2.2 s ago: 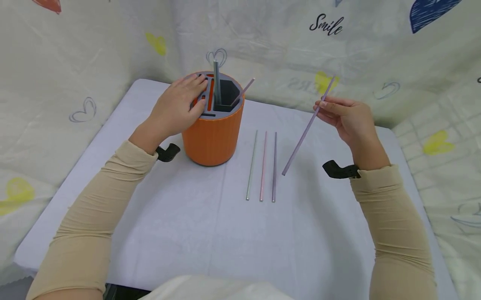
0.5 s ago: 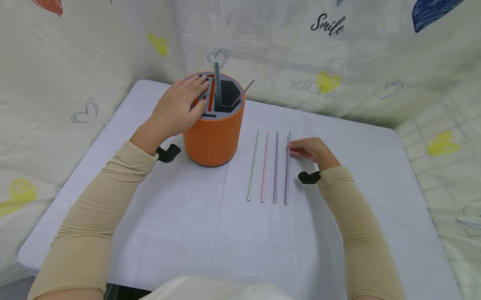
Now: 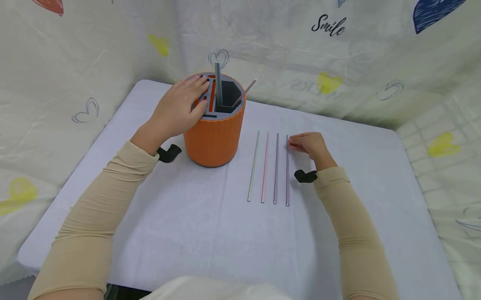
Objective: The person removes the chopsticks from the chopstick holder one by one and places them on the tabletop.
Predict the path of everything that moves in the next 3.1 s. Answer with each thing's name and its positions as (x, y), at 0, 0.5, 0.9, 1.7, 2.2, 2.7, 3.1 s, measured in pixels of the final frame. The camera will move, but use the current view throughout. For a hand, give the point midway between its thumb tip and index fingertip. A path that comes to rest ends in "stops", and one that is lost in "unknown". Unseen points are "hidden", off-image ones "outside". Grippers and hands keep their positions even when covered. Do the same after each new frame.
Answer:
pink chopstick: (243, 93) (243, 93) (243, 93) (244, 92) (253, 78) (270, 63) hidden
right hand: (294, 139) (276, 110) (260, 95) (248, 86) (264, 61) (286, 41) unknown

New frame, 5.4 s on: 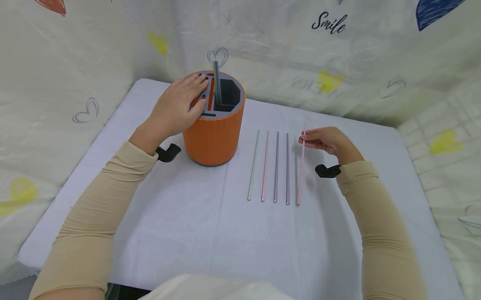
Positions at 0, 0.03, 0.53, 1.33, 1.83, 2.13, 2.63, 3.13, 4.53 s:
pink chopstick: (302, 163) (301, 163) (299, 168) (296, 170) stops
blue chopstick: (218, 83) (218, 83) (218, 83) (218, 83) (218, 83) (218, 83) (218, 83) (218, 83) (233, 66)
right hand: (309, 135) (309, 135) (305, 141) (303, 135) (290, 111) (280, 100) (257, 80) (231, 81) (237, 57)

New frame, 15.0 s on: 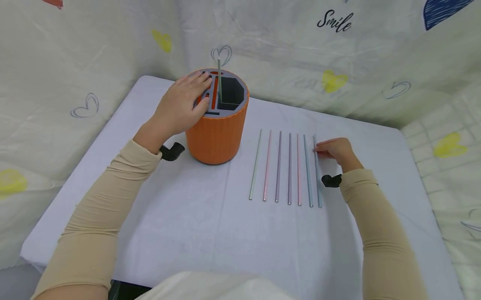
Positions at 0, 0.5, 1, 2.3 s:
blue chopstick: (317, 171) (319, 202) stops
right hand: (322, 146) (309, 122) (267, 89) unknown

